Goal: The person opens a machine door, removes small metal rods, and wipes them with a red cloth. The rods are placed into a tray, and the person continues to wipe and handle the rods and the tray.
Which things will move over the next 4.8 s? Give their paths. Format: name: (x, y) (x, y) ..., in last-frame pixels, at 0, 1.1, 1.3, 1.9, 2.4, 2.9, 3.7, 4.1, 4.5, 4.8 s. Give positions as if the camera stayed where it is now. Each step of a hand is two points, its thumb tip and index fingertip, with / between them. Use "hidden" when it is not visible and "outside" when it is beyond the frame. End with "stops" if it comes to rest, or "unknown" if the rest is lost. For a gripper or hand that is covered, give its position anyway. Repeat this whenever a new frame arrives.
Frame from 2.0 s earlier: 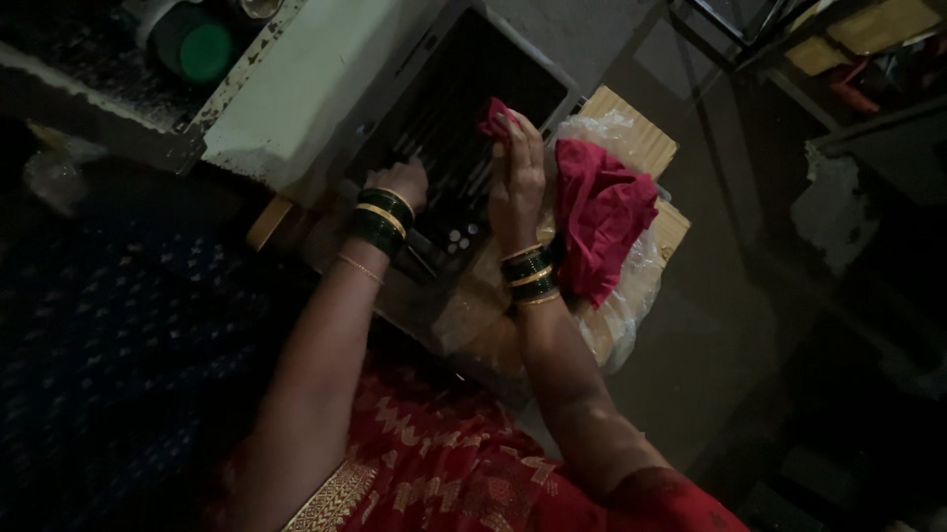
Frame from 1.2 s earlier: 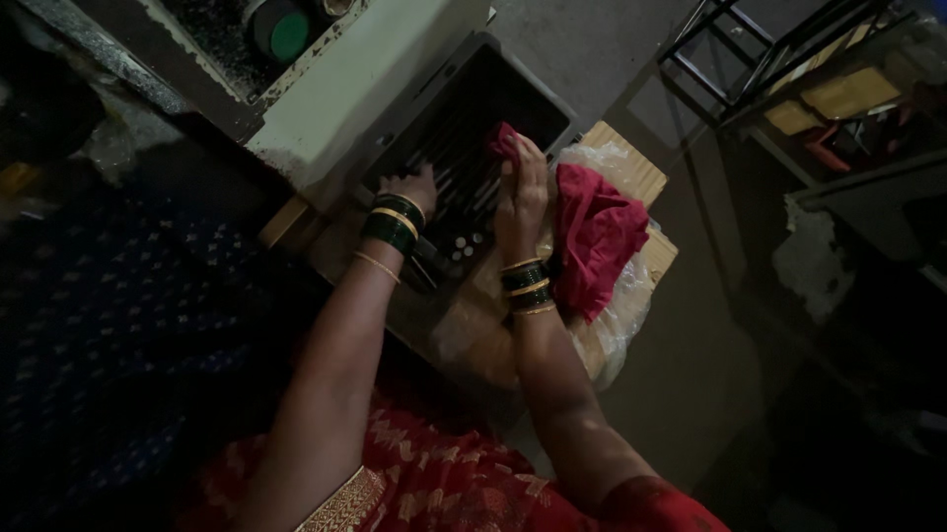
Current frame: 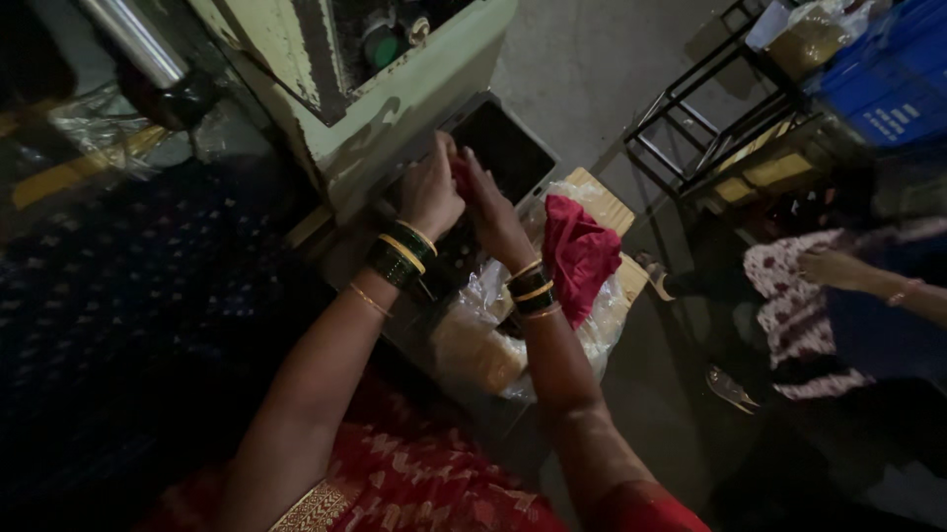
small red wiping cloth: (460, 176) (488, 184) (482, 187) (482, 203) (536, 183) (496, 185) (494, 192) stops
small metal rod: hidden (446, 191) (441, 194) (425, 201) (468, 213) hidden hidden hidden hidden hidden
left hand: (453, 183)/(448, 146) (413, 202)/(411, 174) (409, 206)/(408, 181) (384, 206)/(375, 181) (414, 245)/(398, 213) (396, 222)/(399, 191) (457, 238)/(450, 193) (432, 203)/(437, 183) (429, 214)/(432, 180) (435, 237)/(439, 184)
right hand: (469, 200)/(471, 153) (484, 184)/(485, 177) (480, 185)/(478, 177) (490, 193)/(481, 189) (539, 164)/(520, 174) (506, 172)/(505, 167) (498, 185)/(497, 177) stops

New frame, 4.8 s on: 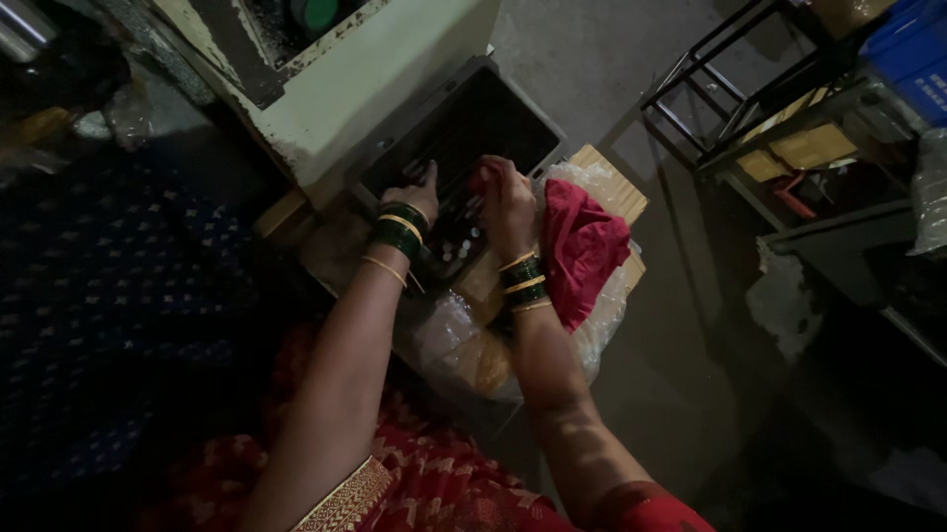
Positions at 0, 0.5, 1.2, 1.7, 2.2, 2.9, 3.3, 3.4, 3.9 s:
small red wiping cloth: (479, 177) (483, 175) (482, 170) (497, 153) (483, 151) (488, 148) (454, 148) (453, 146) (477, 144)
left hand: (424, 220)/(428, 161) (429, 207)/(436, 161) (429, 184)/(424, 157) (432, 175)/(431, 166) (427, 154)/(427, 152) (454, 155)/(445, 157) (459, 152)/(453, 142) (456, 151)/(447, 140) (471, 150)/(467, 126)
right hand: (487, 167)/(486, 158) (488, 167)/(489, 156) (492, 165)/(492, 151) (505, 155)/(511, 129) (477, 172)/(492, 123) (512, 146)/(520, 127) (472, 173)/(476, 153) (470, 175)/(470, 146) (487, 148)/(482, 135)

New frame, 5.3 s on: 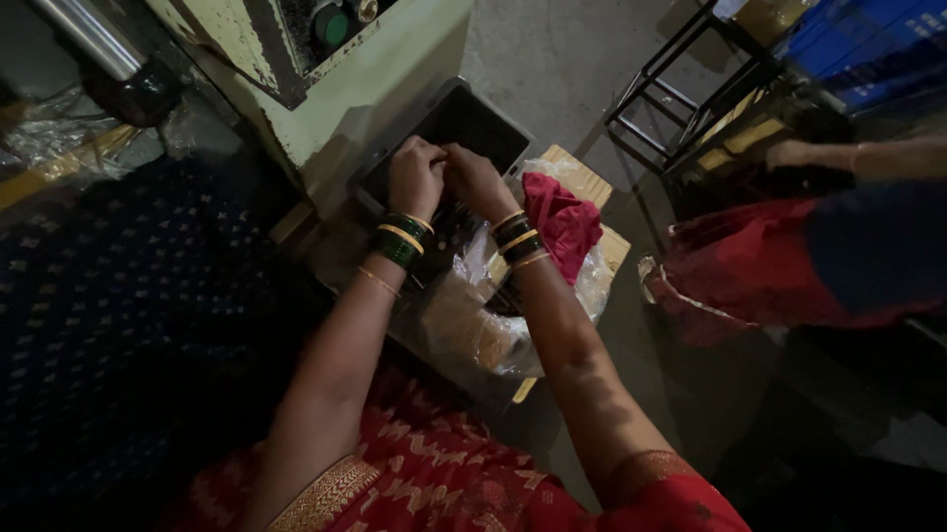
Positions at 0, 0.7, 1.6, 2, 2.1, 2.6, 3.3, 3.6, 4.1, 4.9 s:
small red wiping cloth: (447, 157) hidden (443, 198) (451, 193) (452, 193) (458, 194) (488, 223) (490, 230) (497, 230) (511, 239)
small metal rod: hidden hidden (416, 185) (395, 179) (393, 181) (407, 185) (397, 181) hidden hidden hidden
left hand: (442, 160)/(442, 154) (418, 166)/(406, 158) (390, 175)/(381, 200) (340, 172)/(339, 218) (331, 173)/(338, 215) (346, 193)/(354, 224) (353, 181)/(348, 213) (413, 202)/(393, 203) (407, 235)/(402, 237) (461, 203)/(471, 177)
right hand: (445, 172)/(441, 151) (430, 171)/(427, 160) (440, 198)/(453, 175) (454, 177)/(461, 171) (460, 176)/(459, 169) (478, 154)/(460, 154) (527, 174)/(518, 163) (535, 189)/(533, 173) (561, 189)/(557, 176) (582, 201)/(575, 193)

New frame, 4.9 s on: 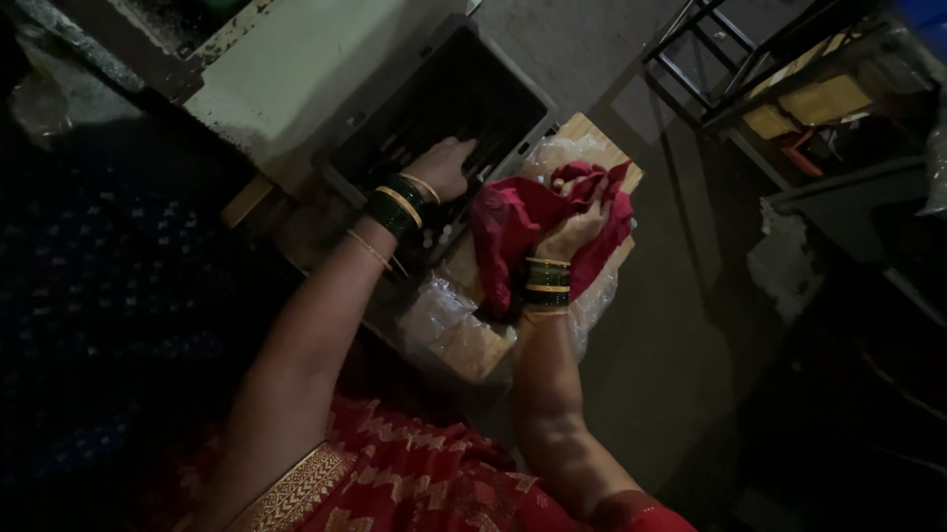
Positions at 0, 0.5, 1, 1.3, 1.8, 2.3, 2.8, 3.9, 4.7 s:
small red wiping cloth: (513, 222) (514, 221) (511, 217) (512, 218) (508, 213) (510, 215) (508, 215) (497, 91) (457, 165)
left hand: (458, 173)/(473, 140) (456, 187)/(478, 173) (448, 244)/(447, 221) (448, 237)/(440, 230) (442, 239)/(443, 224) (447, 239)/(446, 220) (438, 266)/(426, 173) (333, 335)/(332, 302) (311, 369)/(311, 339)
right hand: (603, 184)/(596, 174) (594, 182)/(594, 170) (595, 182)/(590, 167) (599, 180)/(589, 168) (574, 176)/(583, 161) (591, 173)/(585, 159) (589, 173)/(578, 157) (597, 30)/(588, 5) (460, 133)/(451, 116)

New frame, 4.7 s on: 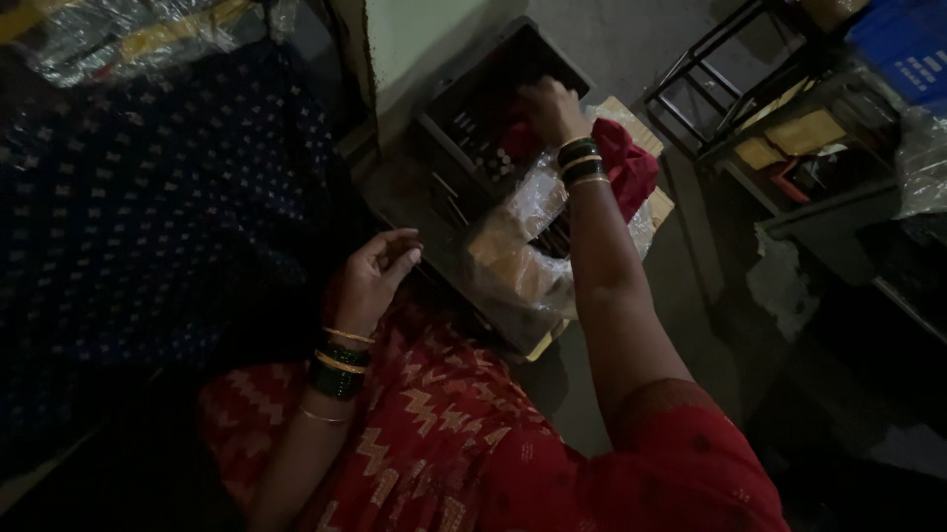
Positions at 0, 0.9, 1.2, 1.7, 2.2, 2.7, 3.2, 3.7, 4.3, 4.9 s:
sliding machine door with steel handle: (126, 33) (126, 33) (126, 33) (126, 33) outside outside outside outside outside outside
left hand: (417, 253)/(417, 232) (400, 206)/(395, 184) (316, 157)/(323, 138) (209, 179)/(200, 147) (166, 182)/(132, 143) (28, 139)/outside outside outside outside (266, 75)/outside
right hand: (526, 102)/(518, 90) (501, 83)/(496, 72) (360, 52)/(353, 24) outside outside outside outside outside outside outside

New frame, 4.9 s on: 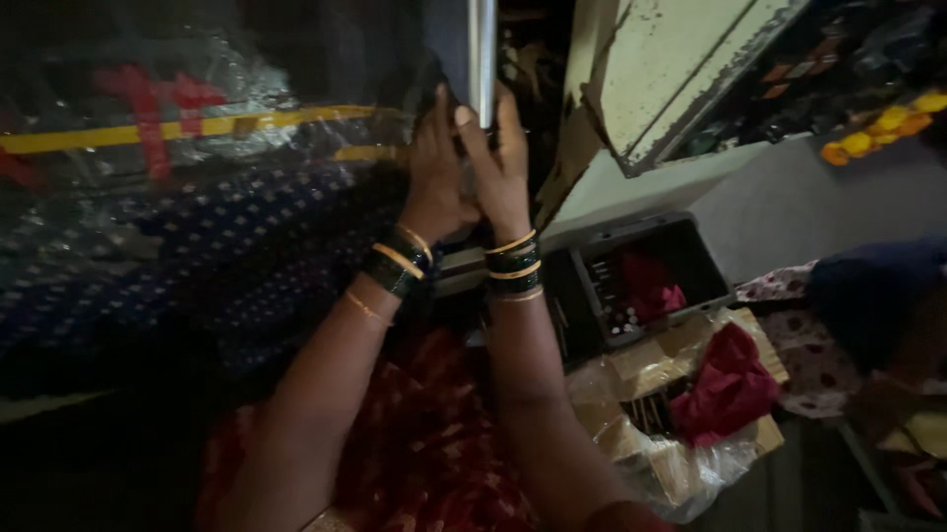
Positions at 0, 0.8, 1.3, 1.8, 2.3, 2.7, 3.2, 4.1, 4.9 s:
crumpled red cloth: (725, 387) (725, 387) (725, 387) (725, 387) (725, 387) (725, 387) (745, 388) outside (609, 431)
sliding machine door with steel handle: (215, 129) (320, 112) (332, 114) stops
left hand: (495, 186)/(438, 88) (545, 177)/(538, 99) (543, 177)/(541, 100) (543, 178)/(539, 102) (540, 178)/(538, 99) (525, 183)/(513, 111) (541, 271)/(522, 204) (585, 500)/(609, 451) (590, 439)/(610, 392)
right hand: (461, 113)/(475, 75) (664, 172)/(675, 182) (660, 177)/(667, 176) (678, 172)/(681, 176) (680, 194)/(678, 194) (668, 276)/(640, 260) (696, 359)/(713, 352) outside (651, 421)/(667, 399)

